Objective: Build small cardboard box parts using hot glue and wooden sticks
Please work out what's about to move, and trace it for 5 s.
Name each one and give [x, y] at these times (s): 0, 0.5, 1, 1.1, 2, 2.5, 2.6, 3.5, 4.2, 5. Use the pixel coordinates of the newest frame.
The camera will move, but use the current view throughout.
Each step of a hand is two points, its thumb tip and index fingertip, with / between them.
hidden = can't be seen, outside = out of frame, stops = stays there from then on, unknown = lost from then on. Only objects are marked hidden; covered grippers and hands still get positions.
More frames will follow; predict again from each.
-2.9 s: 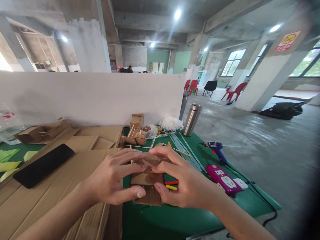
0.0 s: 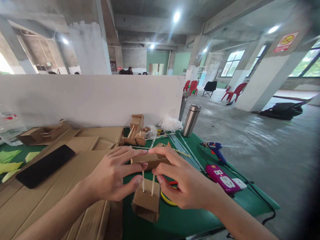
left hand: [137, 173]/[146, 170] [139, 173]/[148, 170] [139, 173]/[148, 170] [138, 173]/[148, 170] [138, 173]/[148, 171] [138, 173]/[147, 171] [138, 173]/[148, 171] [143, 171]/[150, 168] [141, 173]/[157, 175] [143, 176]/[157, 179]
right hand: [161, 178]/[156, 182] [158, 179]/[156, 181] [156, 179]/[154, 179] [156, 180]/[155, 180] [155, 178]/[155, 181] [155, 179]/[155, 181] [155, 180]/[156, 181] [154, 178]/[155, 179] [154, 180]/[154, 178] [153, 201]/[153, 171]

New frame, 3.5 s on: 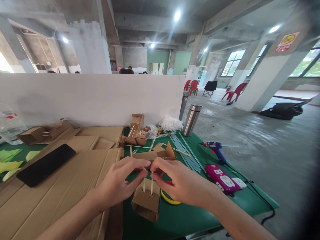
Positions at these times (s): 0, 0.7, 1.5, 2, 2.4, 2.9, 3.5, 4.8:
small cardboard box with two wooden sticks: [146, 201] [147, 200] [147, 200] [147, 198] [148, 192] [146, 200] [149, 191] [150, 190]
left hand: [143, 170]/[150, 167] [141, 172]/[158, 174] [144, 174]/[157, 177] [144, 174]/[157, 177] [144, 172]/[157, 177] [146, 173]/[158, 176] [148, 174]/[159, 178] [148, 175]/[159, 179]
right hand: [154, 177]/[155, 178] [154, 179]/[154, 177] [153, 200]/[153, 170] [153, 211]/[155, 178] [152, 201]/[157, 167] [154, 213]/[157, 171] [153, 200]/[154, 165] [155, 197]/[154, 162]

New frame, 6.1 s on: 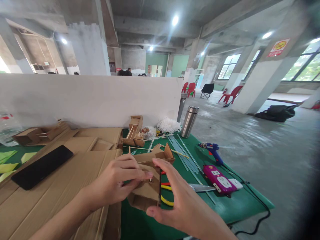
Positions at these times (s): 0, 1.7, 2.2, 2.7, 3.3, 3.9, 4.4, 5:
small cardboard box with two wooden sticks: [146, 190] [152, 214] [149, 213] [149, 213] [150, 195] [146, 193] stops
long open cardboard box: [153, 156] [153, 156] [153, 156] [153, 156] [153, 156] [153, 156] [156, 148] [166, 134]
left hand: [144, 176]/[154, 178] [152, 179]/[163, 181] [150, 177]/[162, 179] [150, 175]/[161, 177] [148, 178]/[159, 181] [143, 174]/[151, 177] [145, 177]/[153, 181] [143, 175]/[152, 180]

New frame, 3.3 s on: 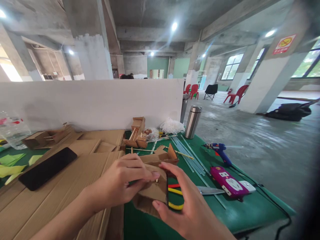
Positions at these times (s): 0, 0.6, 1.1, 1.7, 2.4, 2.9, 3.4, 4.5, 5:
small cardboard box with two wooden sticks: [151, 193] [147, 191] [149, 192] [147, 192] [136, 190] [133, 153] [135, 152] [128, 147] [128, 147]
long open cardboard box: [158, 158] [158, 158] [159, 148] [169, 133] [179, 139] [177, 141] [174, 151] [160, 170] [141, 169]
left hand: [150, 176]/[161, 179] [145, 173]/[152, 175] [147, 175]/[155, 180] [145, 174]/[154, 178] [129, 162]/[126, 165] [120, 151]/[116, 153] [121, 151]/[121, 150] [158, 146]/[157, 147] [141, 161]/[125, 148]
right hand: [156, 198]/[161, 167] [166, 165]/[165, 155] [177, 152]/[172, 152] [186, 142]/[183, 141] [182, 156]/[176, 150] [181, 156]/[176, 152] [184, 162]/[178, 158] [182, 160]/[174, 161] [221, 153]/[225, 154]

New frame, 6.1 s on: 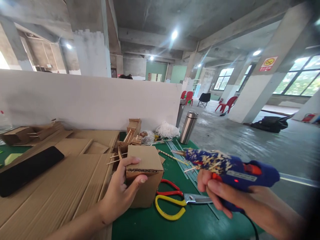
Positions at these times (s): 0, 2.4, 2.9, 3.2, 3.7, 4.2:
long open cardboard box: [143, 176] [140, 179] [141, 178] [147, 182] [146, 184] [145, 183]
blue hot glue gun: [233, 173] [176, 160] [180, 152] [184, 153] [192, 171] [175, 195]
left hand: [142, 173]/[138, 162] [131, 164]/[137, 169] [136, 162]/[137, 162] [143, 174]/[143, 169] [143, 180]/[143, 175] [143, 183]/[144, 174]
right hand: [208, 184]/[200, 189] [173, 162]/[182, 175] [164, 153]/[166, 161] [167, 152]/[167, 158] [177, 179]/[183, 181] [176, 195]/[189, 198]

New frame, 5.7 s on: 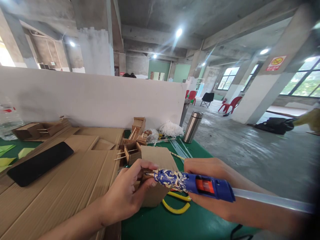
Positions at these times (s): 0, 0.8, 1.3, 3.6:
blue hot glue gun: [196, 184] [196, 181] [198, 182] [216, 183]
right hand: [187, 190]/[194, 191] [190, 187]/[201, 192] [193, 188]/[205, 192] [208, 188]/[225, 194]

